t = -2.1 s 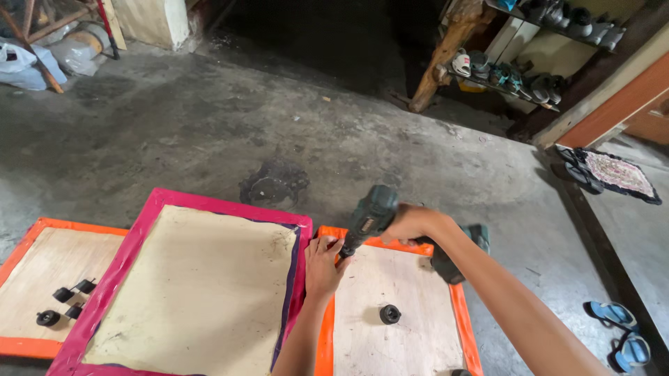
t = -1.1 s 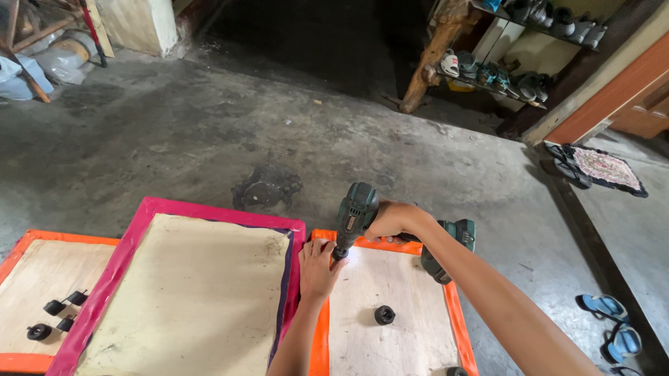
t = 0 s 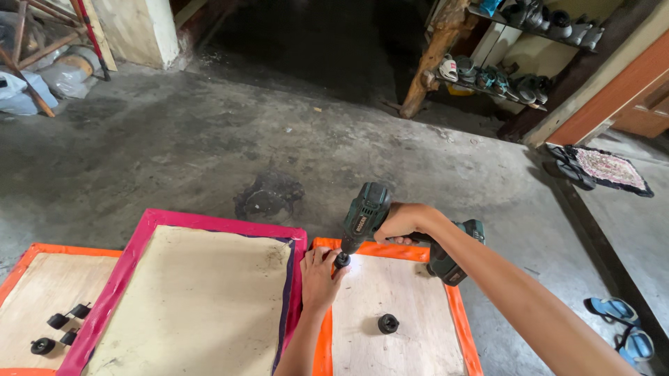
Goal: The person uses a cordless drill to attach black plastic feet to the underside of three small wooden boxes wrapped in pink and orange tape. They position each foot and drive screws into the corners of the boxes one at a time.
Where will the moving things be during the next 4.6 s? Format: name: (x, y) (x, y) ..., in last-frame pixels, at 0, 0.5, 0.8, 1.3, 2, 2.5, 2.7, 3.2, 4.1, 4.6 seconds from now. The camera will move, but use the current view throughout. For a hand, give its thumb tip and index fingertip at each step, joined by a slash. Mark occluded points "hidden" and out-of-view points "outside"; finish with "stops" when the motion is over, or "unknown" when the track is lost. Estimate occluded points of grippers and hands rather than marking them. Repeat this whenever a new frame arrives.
green cordless drill: (368, 212) (372, 210) (374, 211) (380, 212) (471, 266) (533, 338) (535, 340) (537, 306) (494, 242) (490, 240)
black plastic foot: (341, 261) (342, 260) (341, 262) (341, 262) (352, 260) (382, 274) (399, 291) (394, 291) (384, 291) (384, 291)
left hand: (349, 268)/(341, 250) (354, 272)/(341, 251) (354, 269)/(344, 254) (350, 259)/(346, 256) (356, 270)/(353, 250) (382, 284)/(378, 267) (395, 302)/(394, 282) (426, 285)/(414, 260) (429, 267)/(427, 248) (430, 267)/(428, 248)
right hand: (384, 242)/(391, 239) (385, 243)/(393, 239) (387, 243)/(394, 241) (391, 244)/(401, 243) (449, 290)/(451, 296) (502, 352)/(496, 350) (505, 358)/(496, 353) (508, 319)/(516, 328) (479, 265)/(484, 269) (478, 265)/(479, 263)

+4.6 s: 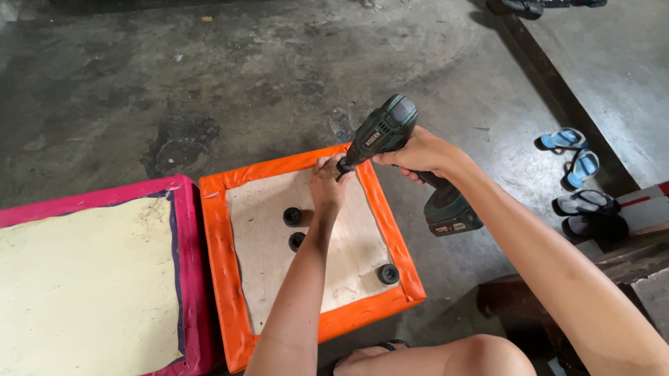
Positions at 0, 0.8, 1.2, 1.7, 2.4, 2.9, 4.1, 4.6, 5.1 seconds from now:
green cordless drill: (386, 128) (359, 117) (360, 115) (362, 111) (354, 112) (355, 108) (359, 103) (360, 101) (373, 96)
black plastic foot: (342, 167) (342, 167) (342, 167) (342, 167) (340, 169) (339, 168) (337, 166) (336, 165) (328, 164)
right hand: (377, 162)/(381, 158) (370, 158)/(378, 158) (370, 158)/(377, 157) (370, 155)/(378, 154) (374, 153)/(379, 146) (375, 148)/(380, 142) (374, 143)/(381, 140) (374, 143)/(383, 139) (383, 140)/(391, 135)

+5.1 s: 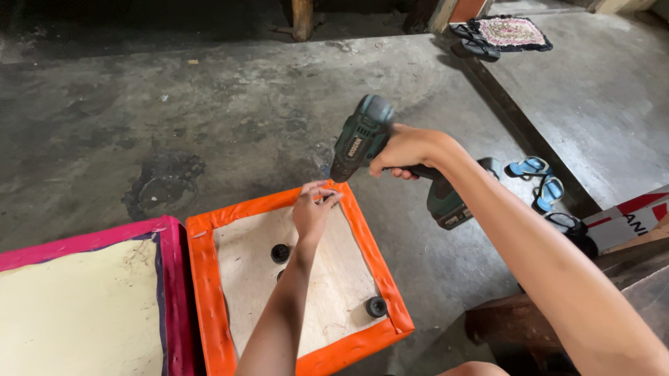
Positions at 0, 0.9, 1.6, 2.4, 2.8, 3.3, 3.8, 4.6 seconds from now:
green cordless drill: (363, 134) (455, 227) (483, 291) (476, 290) (457, 286) (450, 279) (440, 278) (443, 273)
black plastic foot: (322, 197) hidden (322, 251) stops
black plastic foot: (375, 307) (375, 307) (375, 307) (375, 307) (375, 307) (375, 307) (375, 307) (397, 307)
left hand: (339, 195)/(334, 194) (337, 243)/(336, 212) (410, 315)/(401, 294) (412, 317)/(405, 295) (413, 318)/(404, 296) (410, 317)/(400, 295) stops
right hand: (374, 173)/(381, 168) (439, 265)/(446, 264) (469, 329)/(482, 330) (470, 328)/(482, 329) (465, 321)/(474, 319) (459, 320)/(469, 322) (450, 320)/(459, 321) (451, 317)/(463, 319)

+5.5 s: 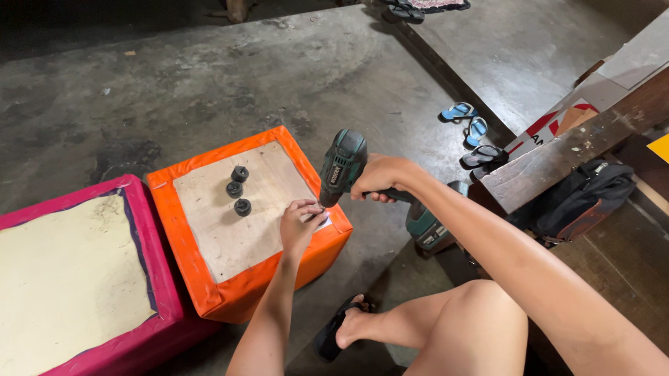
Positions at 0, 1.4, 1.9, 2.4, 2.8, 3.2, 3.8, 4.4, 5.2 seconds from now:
green cordless drill: (343, 163) (376, 183) (319, 201) (276, 188) (270, 187) (285, 172) stops
black plastic foot: (314, 216) (284, 198) hidden hidden hidden hidden hidden hidden hidden
left hand: (326, 213)/(320, 211) (292, 204)/(282, 195) (241, 240)/(236, 239) (194, 267)/(201, 273) (164, 264)/(177, 269) (11, 277)/(4, 257) outside outside outside
right hand: (354, 198)/(363, 195) (359, 211)/(369, 213) (290, 212)/(288, 205) (249, 195)/(247, 192) (242, 217)/(254, 203) (289, 208)/(282, 150) (146, 201)/(150, 169) (116, 194)/(122, 199) (12, 293)/(18, 275)

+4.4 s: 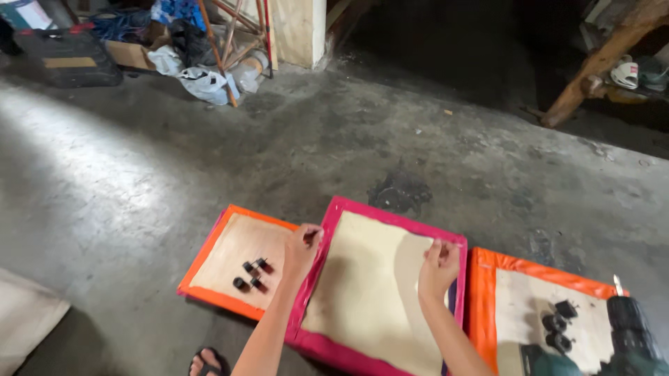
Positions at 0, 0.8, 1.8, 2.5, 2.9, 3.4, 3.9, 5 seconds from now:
black plastic foot: (256, 282) (256, 282) (252, 266) (287, 263) (299, 287) (297, 294) (296, 297) (293, 292)
left hand: (320, 233)/(320, 230) (245, 304)/(238, 288) (263, 279)/(264, 268) (299, 270)/(295, 254) (305, 292)/(307, 275) (301, 302)/(307, 281) (301, 305)/(305, 287) (299, 302)/(300, 282)
right hand: (437, 240)/(435, 244) (349, 264)/(357, 255) (281, 243)/(284, 241) (369, 289)/(375, 282) (383, 321)/(382, 315) (409, 331)/(407, 327) (410, 329)/(408, 324) (558, 313)/(574, 308)

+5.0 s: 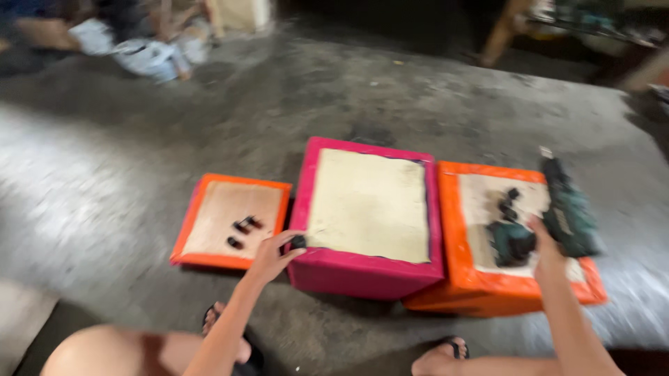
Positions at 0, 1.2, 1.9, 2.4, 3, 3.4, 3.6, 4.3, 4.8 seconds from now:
green cordless drill: (568, 212) (419, 193) (351, 207) (348, 205) (348, 208) (347, 211) (346, 210) (333, 211) (327, 208)
black plastic foot: (298, 242) (306, 245) (306, 250) stops
right hand: (531, 217)/(542, 211) (405, 221)/(424, 229) (348, 231)/(368, 232) (352, 237)/(358, 216) (351, 239)/(359, 223) (349, 241)/(358, 227) (349, 240)/(356, 225) (343, 239)/(351, 227) (344, 229)/(339, 217)

